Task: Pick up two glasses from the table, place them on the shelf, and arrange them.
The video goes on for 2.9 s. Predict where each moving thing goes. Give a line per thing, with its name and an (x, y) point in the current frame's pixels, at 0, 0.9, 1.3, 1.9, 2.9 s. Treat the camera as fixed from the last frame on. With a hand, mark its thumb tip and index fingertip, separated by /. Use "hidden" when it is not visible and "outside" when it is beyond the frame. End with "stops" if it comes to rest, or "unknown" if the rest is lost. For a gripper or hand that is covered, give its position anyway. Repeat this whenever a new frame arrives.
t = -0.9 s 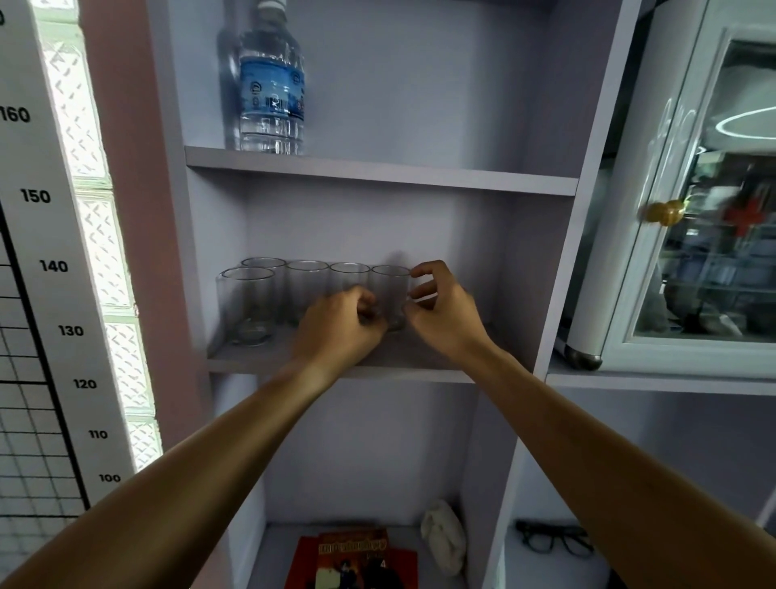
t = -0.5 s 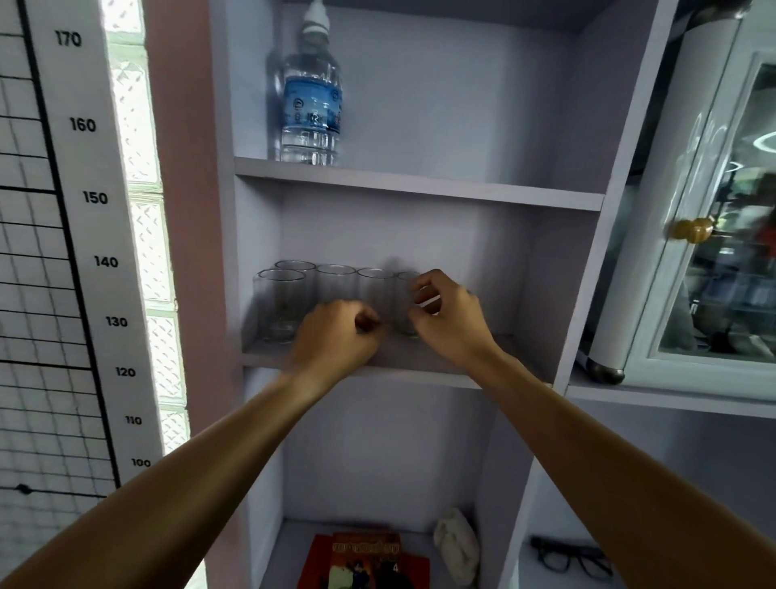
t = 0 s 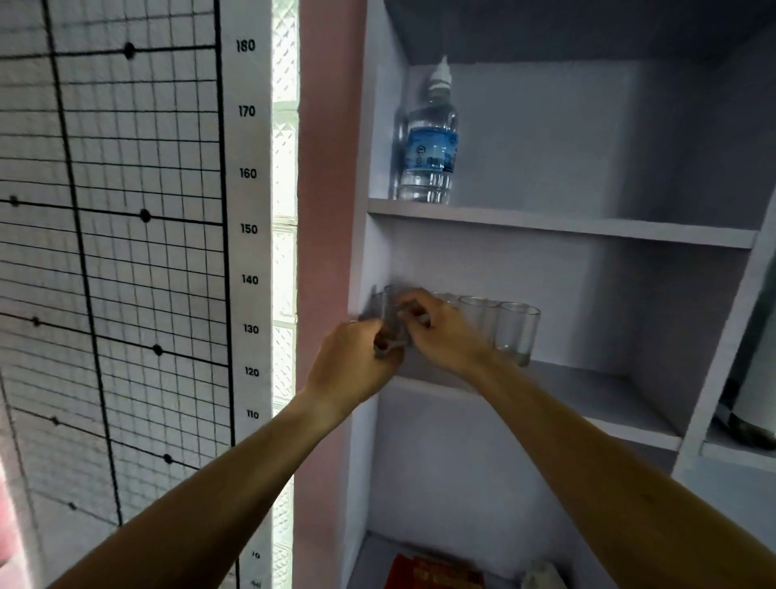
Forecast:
clear drinking glass: (395, 316) (554, 353) (558, 346) (553, 339) (519, 333)
left hand: (402, 345)/(393, 350) (567, 377)/(539, 364) (548, 364)/(550, 354) (554, 362)/(547, 344) (489, 346)/(468, 296)
right hand: (403, 312)/(395, 304) (585, 340)/(575, 342) (587, 351)/(580, 322) (583, 346)/(574, 322) (508, 351)/(519, 302)

